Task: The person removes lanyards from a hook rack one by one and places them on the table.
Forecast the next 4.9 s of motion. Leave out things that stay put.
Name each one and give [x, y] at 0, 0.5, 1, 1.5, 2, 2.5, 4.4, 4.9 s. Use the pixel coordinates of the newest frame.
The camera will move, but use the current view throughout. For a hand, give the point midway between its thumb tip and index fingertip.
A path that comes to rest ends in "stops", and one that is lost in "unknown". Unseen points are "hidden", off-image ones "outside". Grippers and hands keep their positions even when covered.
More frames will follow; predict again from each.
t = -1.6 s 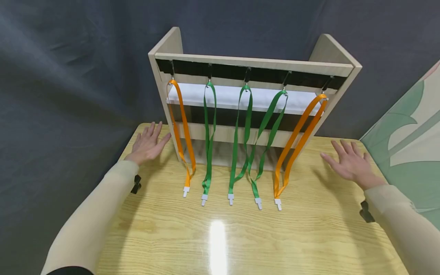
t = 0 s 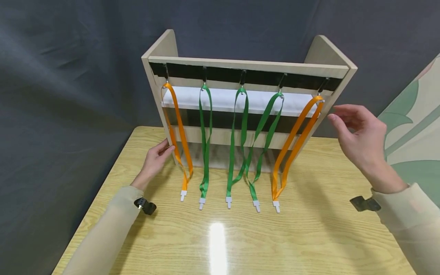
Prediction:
orange lanyard: [295, 150] [295, 150] [294, 150] [295, 150] [301, 150] [311, 148] hidden hidden
right hand: [337, 113] [328, 108] [324, 105] [324, 105] [332, 104] [348, 98] unknown

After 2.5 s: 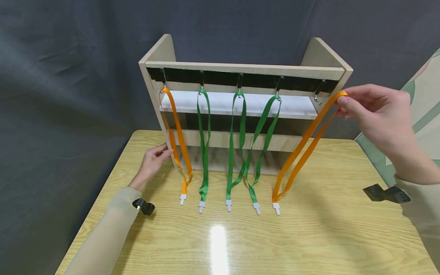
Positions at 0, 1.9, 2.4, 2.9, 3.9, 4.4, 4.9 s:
orange lanyard: [309, 150] hidden hidden [368, 119] [349, 148] [340, 158] [327, 161]

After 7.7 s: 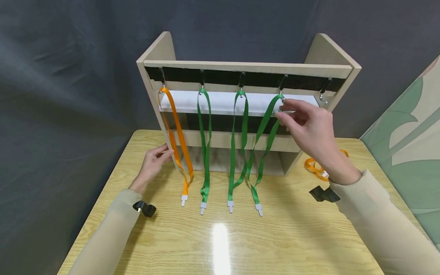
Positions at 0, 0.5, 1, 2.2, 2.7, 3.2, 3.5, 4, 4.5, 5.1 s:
green lanyard: [268, 147] [271, 148] [289, 149] hidden hidden [378, 188] [357, 189] [340, 198] [334, 208] [329, 208]
right hand: [285, 108] [291, 104] [320, 97] unknown

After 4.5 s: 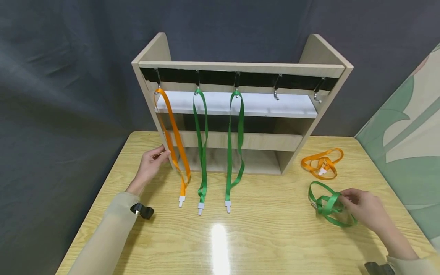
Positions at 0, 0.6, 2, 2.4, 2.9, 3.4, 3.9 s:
green lanyard: [330, 205] [325, 206] hidden hidden hidden [317, 210] [317, 210]
green lanyard: [230, 147] [230, 147] [230, 147] [230, 147] [231, 148] [242, 149] hidden
right hand: [344, 196] [338, 204] [250, 111] [241, 98] [243, 99] [257, 92] unknown

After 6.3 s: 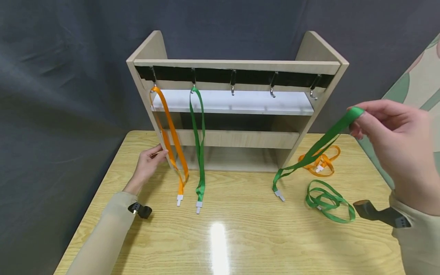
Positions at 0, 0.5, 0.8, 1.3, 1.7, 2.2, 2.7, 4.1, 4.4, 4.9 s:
green lanyard: [315, 153] [314, 181] [305, 205] [298, 216] [295, 214] [294, 212] [294, 211] [282, 219] stops
right hand: [357, 115] [357, 153] [340, 173] [317, 177] [304, 174] [297, 179] [294, 184] [231, 134] [210, 106] [196, 99]

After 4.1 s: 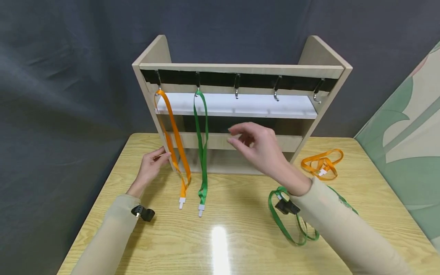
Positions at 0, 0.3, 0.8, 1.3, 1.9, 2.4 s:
green lanyard: [203, 150] [203, 150] [201, 149] [204, 150] [211, 147] hidden
right hand: [234, 137] [214, 109] [200, 102] [201, 102] [215, 95] unknown

